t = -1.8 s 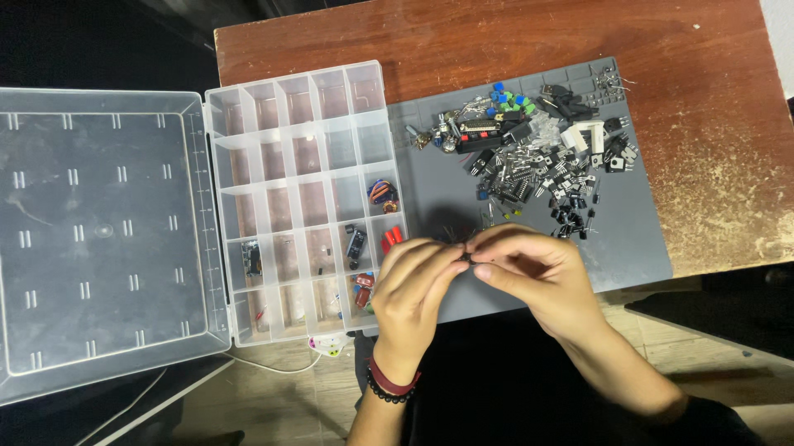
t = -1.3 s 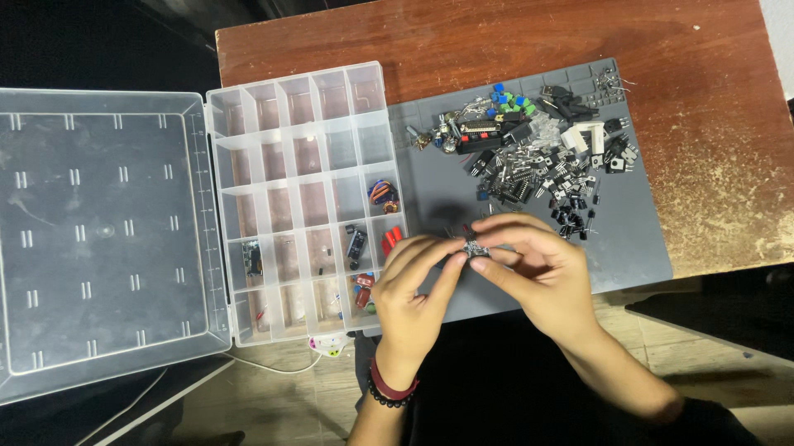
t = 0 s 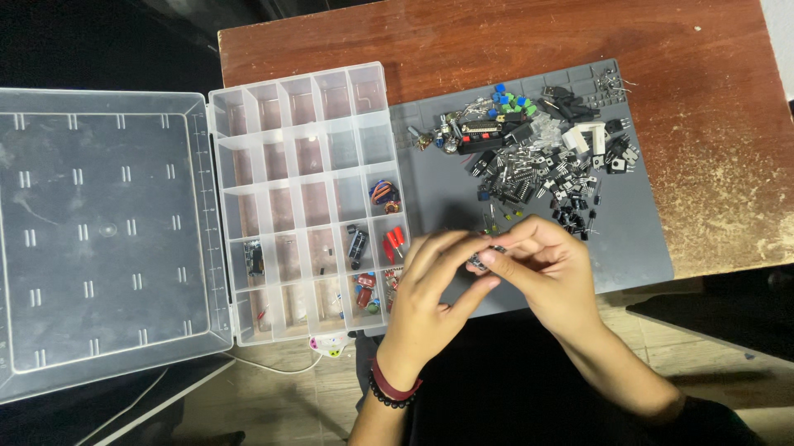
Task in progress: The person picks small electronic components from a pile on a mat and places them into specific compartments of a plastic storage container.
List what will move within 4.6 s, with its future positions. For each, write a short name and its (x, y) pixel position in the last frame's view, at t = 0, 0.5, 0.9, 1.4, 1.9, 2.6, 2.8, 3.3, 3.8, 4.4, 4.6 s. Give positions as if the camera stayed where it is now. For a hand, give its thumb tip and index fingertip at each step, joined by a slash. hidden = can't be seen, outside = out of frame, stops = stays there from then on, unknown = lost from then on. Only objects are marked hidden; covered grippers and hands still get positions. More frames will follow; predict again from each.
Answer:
small black circuit board: (485, 256) (482, 249) (474, 246) (471, 251) (462, 254) (459, 256) (454, 255) (451, 255) (458, 249) (238, 262) (251, 262)
left hand: (495, 277)/(487, 241) (476, 268)/(471, 241) (455, 258)/(462, 251) (473, 266)/(470, 234) (453, 258)/(443, 243) (464, 264)/(467, 242) (449, 258)/(452, 246) (443, 256)/(449, 246) (455, 263)/(449, 252) (241, 267)/(220, 268) (251, 272)/(251, 268)
right hand: (486, 259)/(495, 250) (482, 256)/(507, 261) (476, 267)/(478, 254) (481, 257)/(485, 243) (467, 267)/(470, 253) (458, 255)/(466, 257) (454, 261)/(460, 243) (467, 259)/(462, 249) (475, 249)/(460, 264) (476, 245)/(468, 253) (478, 245)/(470, 250)

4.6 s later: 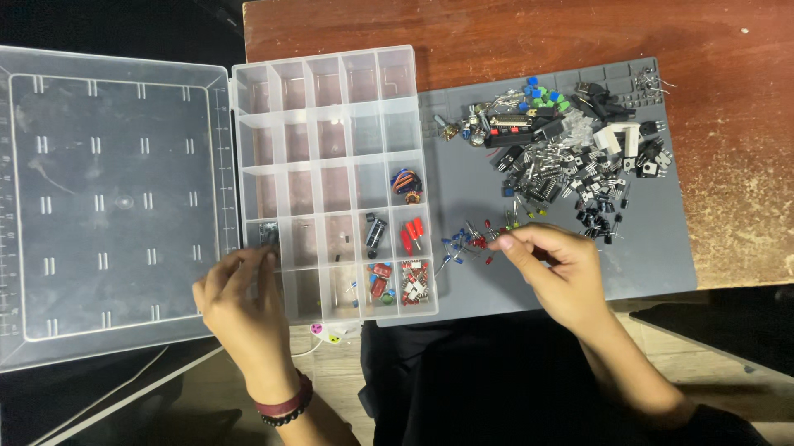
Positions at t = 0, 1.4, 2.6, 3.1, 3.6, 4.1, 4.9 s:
small blue block component: (507, 192) (507, 192) (502, 232) (494, 240) (495, 255) (494, 262) (491, 272)
left hand: (267, 254)/(267, 251) (359, 246)/(352, 234) (495, 241)/(498, 230) (485, 243)/(492, 236) (487, 249)/(494, 242) (488, 251)/(490, 254) (484, 268)/(487, 263)
right hand: (504, 242)/(493, 247) (521, 211)/(513, 200) (505, 240)/(500, 235) (501, 248)/(500, 235) (493, 256)/(496, 239) (491, 266)/(496, 250) (486, 280)/(491, 260)

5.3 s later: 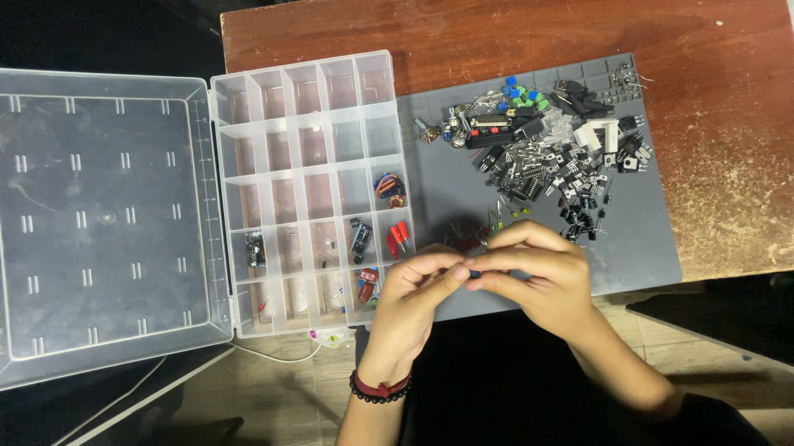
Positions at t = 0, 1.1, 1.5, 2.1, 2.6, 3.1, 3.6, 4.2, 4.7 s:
small blue block component: (474, 274) (480, 257) (468, 256) (465, 251) (423, 257) (326, 247) (330, 247) stops
tiny component with wire leads: hidden hidden hidden hidden hidden hidden (490, 185) (474, 230) (485, 232)
left hand: (466, 265)/(473, 266) (471, 268)/(476, 248) (461, 260)/(464, 253) (454, 260)/(459, 252) (418, 266)/(419, 256) (322, 254)/(316, 242) (376, 250)/(374, 237) (463, 240)/(472, 225) (462, 238)/(475, 231)
right hand: (468, 279)/(472, 260) (485, 254)/(487, 274) (471, 256)/(482, 270) (475, 255)/(474, 247) (467, 256)/(460, 256) (497, 209)/(499, 201) (498, 186)/(494, 178) (475, 236)/(470, 236) (474, 240)/(477, 220)

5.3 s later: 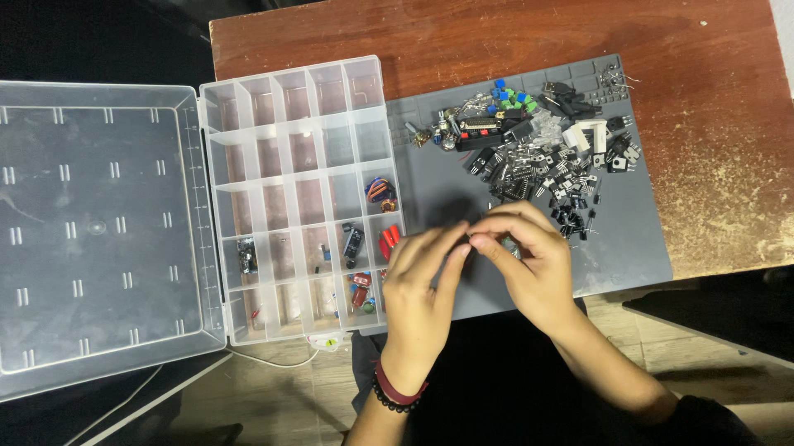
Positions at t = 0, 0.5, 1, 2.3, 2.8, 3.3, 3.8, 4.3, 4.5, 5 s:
tiny component with wire leads: (468, 234) (472, 245) (464, 243) (477, 243) (473, 253) (450, 258) (358, 247) (285, 258) (286, 258) (296, 252)
left hand: (463, 247)/(465, 225) (465, 249)/(469, 236) (458, 245)/(458, 240) (474, 263)/(475, 239) (460, 260)/(468, 252) (449, 260)/(444, 272) (352, 254)/(360, 228) (287, 265)/(273, 257) (279, 264)/(280, 256) (295, 268)/(295, 240)
right hand: (475, 233)/(472, 231) (471, 233)/(470, 251) (465, 248)/(469, 243) (481, 235)/(483, 261) (480, 245)/(474, 285) (509, 225)/(496, 265) (514, 214)/(507, 257) (525, 208)/(512, 252) (520, 208)/(509, 251) (519, 210)/(509, 252)

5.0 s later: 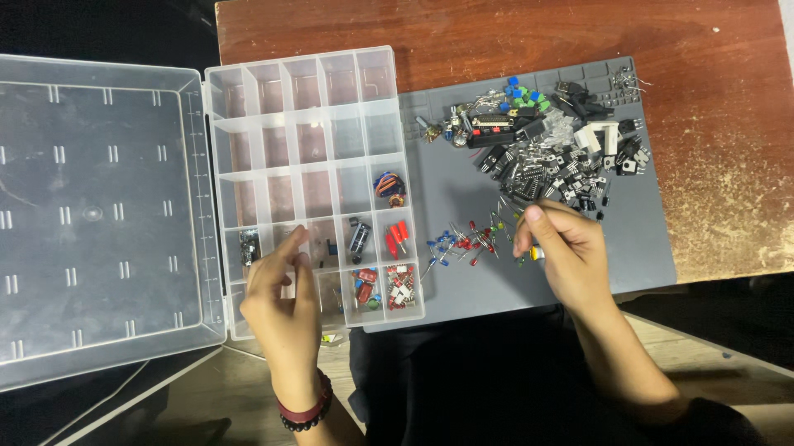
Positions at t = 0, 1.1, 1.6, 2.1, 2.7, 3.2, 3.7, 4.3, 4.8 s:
small black capacitor: hidden hidden (571, 215) (563, 214) (499, 237) (476, 248) (495, 237) (484, 244) (490, 240)
left hand: (301, 262)/(302, 233) (532, 281)/(537, 266) (529, 280)/(534, 266) (530, 279)/(535, 268) (500, 258)/(499, 239) (469, 250)/(474, 264) (491, 253)/(493, 232) (474, 250)/(477, 243) (484, 254)/(490, 236)
right hand: (533, 209)/(520, 251) (562, 253)/(560, 217) (576, 227)/(574, 212) (577, 221)/(565, 210) (497, 246)/(503, 236) (486, 252)/(476, 243) (497, 241)/(500, 235) (486, 259)/(494, 254) (491, 249)/(497, 241)

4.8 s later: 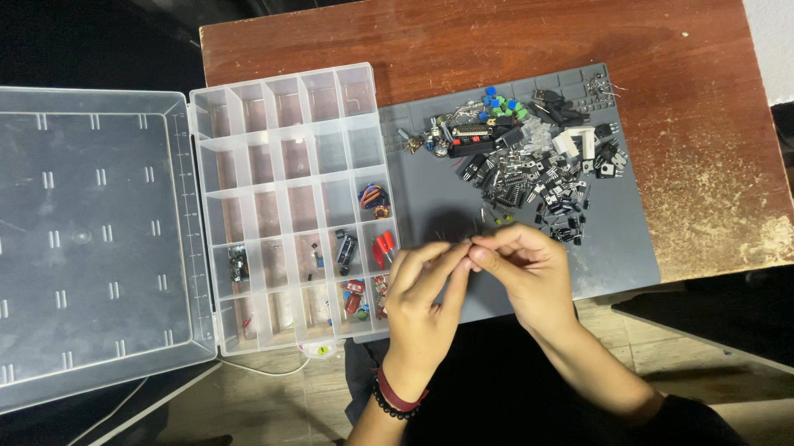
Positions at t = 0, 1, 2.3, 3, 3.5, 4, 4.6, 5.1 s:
small black capacitor: (470, 247) (463, 252) (478, 255) (461, 252) (323, 269) (264, 262) (267, 254) (271, 246)
left hand: (463, 261)/(468, 244) (450, 259)/(448, 249) (485, 278)/(475, 256) (444, 264)/(456, 245) (321, 275)/(314, 268) (272, 279)/(258, 264) (307, 278)/(306, 264) (410, 281)/(417, 265)
right hand: (473, 256)/(479, 248) (463, 260)/(461, 247) (477, 243)/(490, 263) (469, 257)/(458, 231) (481, 242)/(468, 237) (486, 240)/(471, 235) (547, 202)/(538, 192) (537, 198)/(540, 186)

